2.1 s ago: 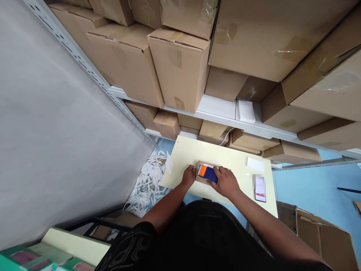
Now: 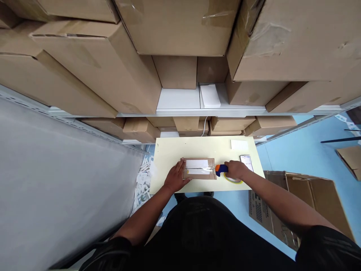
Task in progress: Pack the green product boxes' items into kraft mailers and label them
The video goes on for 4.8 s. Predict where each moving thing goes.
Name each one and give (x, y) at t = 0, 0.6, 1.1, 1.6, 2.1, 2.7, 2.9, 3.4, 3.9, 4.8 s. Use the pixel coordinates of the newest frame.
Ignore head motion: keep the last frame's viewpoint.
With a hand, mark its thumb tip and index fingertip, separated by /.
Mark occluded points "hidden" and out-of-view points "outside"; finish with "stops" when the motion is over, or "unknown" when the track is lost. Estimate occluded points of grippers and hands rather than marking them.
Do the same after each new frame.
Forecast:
kraft mailer box: (199, 169) (198, 169) (197, 168) (195, 161) (196, 160) (196, 160) (196, 160) (196, 160) (195, 163) (189, 160)
blue and orange tape dispenser with yellow tape: (227, 172) (225, 175) (224, 173) (224, 173) (224, 173) (234, 180) (233, 177) (226, 186) (215, 189) (210, 181)
left hand: (191, 178)/(186, 160) (190, 178)/(178, 161) (188, 179)/(181, 165) (183, 163)/(183, 164) (193, 175)/(194, 176) (224, 171)/(225, 176) (224, 169)/(224, 174) unknown
right hand: (226, 174)/(225, 168) (230, 174)/(228, 173) (218, 181)/(217, 168) (208, 158)/(207, 157) (228, 174)/(229, 173) (231, 188)/(232, 172) (228, 185)/(230, 171) (221, 186)/(220, 179) (211, 189)/(210, 180) (206, 181)/(205, 174)

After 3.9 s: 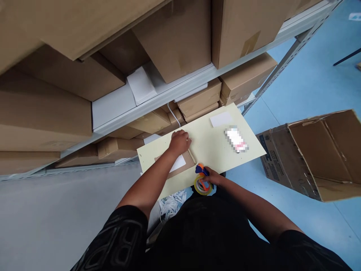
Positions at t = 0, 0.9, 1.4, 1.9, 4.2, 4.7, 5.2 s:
blue and orange tape dispenser with yellow tape: (203, 181) (195, 175) (198, 167) (202, 184) (199, 159) (205, 186) (203, 161)
left hand: (189, 141)/(188, 140) (177, 178)/(168, 160) (180, 180)/(175, 163) (177, 170)/(168, 156) (183, 180)/(177, 163) (187, 172)/(176, 156) (177, 177)/(170, 159)
right hand: (202, 180)/(200, 171) (194, 175)/(193, 167) (196, 164)/(196, 159) (201, 181)/(199, 172) (195, 154)/(196, 151) (203, 184)/(200, 175) (200, 157)/(197, 150)

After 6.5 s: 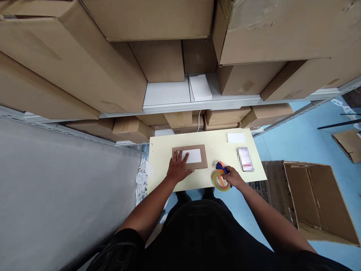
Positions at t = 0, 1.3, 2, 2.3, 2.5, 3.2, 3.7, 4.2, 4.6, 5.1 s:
kraft mailer box: (190, 157) (190, 160) (190, 160) (190, 160) (190, 160) (193, 164) (193, 163) (193, 163) (191, 155) (191, 155)
blue and orange tape dispenser with yellow tape: (222, 177) (221, 168) (171, 93) stops
right hand: (224, 176)/(223, 171) (226, 168)/(227, 166) (174, 95)/(178, 89) (176, 94)/(184, 91) (206, 140)/(207, 137) (210, 172)/(208, 163) (209, 171)/(209, 162) (219, 173)/(217, 171) (234, 171)/(230, 168) (243, 167)/(239, 166)

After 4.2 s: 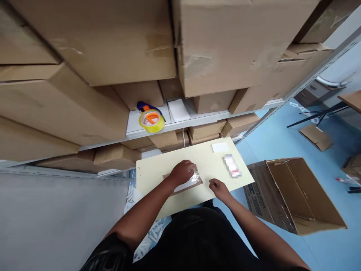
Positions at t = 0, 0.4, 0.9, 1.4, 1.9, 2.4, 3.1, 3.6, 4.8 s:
kraft mailer box: (183, 180) (181, 172) stops
white shipping label: (220, 147) (220, 147) (220, 145) (221, 145) (225, 144) (232, 144) (246, 153) (204, 158) (175, 174)
left hand: (193, 170)/(195, 169) (219, 152)/(218, 151) (218, 149)/(218, 150) (216, 146)/(218, 146) (230, 145)/(226, 137) (225, 148)/(226, 143) (232, 145)/(232, 148) (199, 162)/(198, 164) (158, 204)/(157, 207)
right hand: (210, 185)/(208, 183) (224, 179)/(220, 177) (231, 174)/(227, 173) (230, 170)/(227, 169) (240, 141)/(238, 143) (241, 138)/(242, 144) (254, 149)/(254, 154) (204, 161)/(202, 159) (167, 183)/(172, 178)

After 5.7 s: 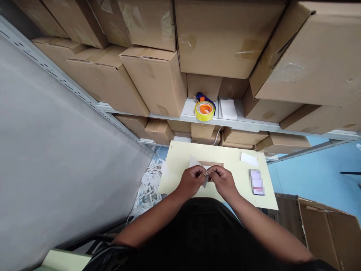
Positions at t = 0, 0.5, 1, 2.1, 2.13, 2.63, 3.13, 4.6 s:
kraft mailer box: (209, 167) (209, 167) (209, 167) (209, 167) (209, 167) (207, 171) (207, 172) outside
white shipping label: (199, 169) (195, 174) (202, 159) (211, 170) (211, 170) (207, 172) (208, 172) (359, 222)
left hand: (207, 176)/(204, 178) (164, 186)/(163, 187) (134, 195)/(132, 196) (203, 171)/(200, 180) (202, 171)/(200, 179) (199, 171)/(196, 176) (197, 169)/(196, 167) outside/(355, 197)
right hand: (208, 172)/(207, 175) (205, 168)/(205, 172) (206, 164)/(208, 167) (223, 171)/(224, 174) (222, 172)/(223, 174) (218, 175)/(216, 174) (223, 171)/(220, 175) outside

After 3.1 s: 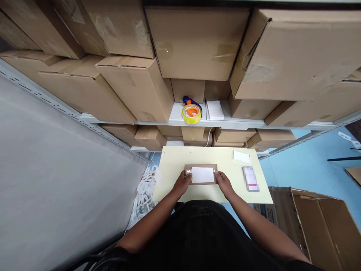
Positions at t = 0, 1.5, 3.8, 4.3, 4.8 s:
kraft mailer box: (201, 175) (349, 206) (299, 231) hidden hidden
white shipping label: (202, 175) (345, 207) (299, 232) hidden hidden
left hand: (191, 173)/(190, 171) (349, 190)/(339, 184) (258, 248)/(253, 250) outside outside
right hand: (216, 172)/(214, 176) outside (290, 238)/(293, 239) (226, 240)/(231, 243) outside

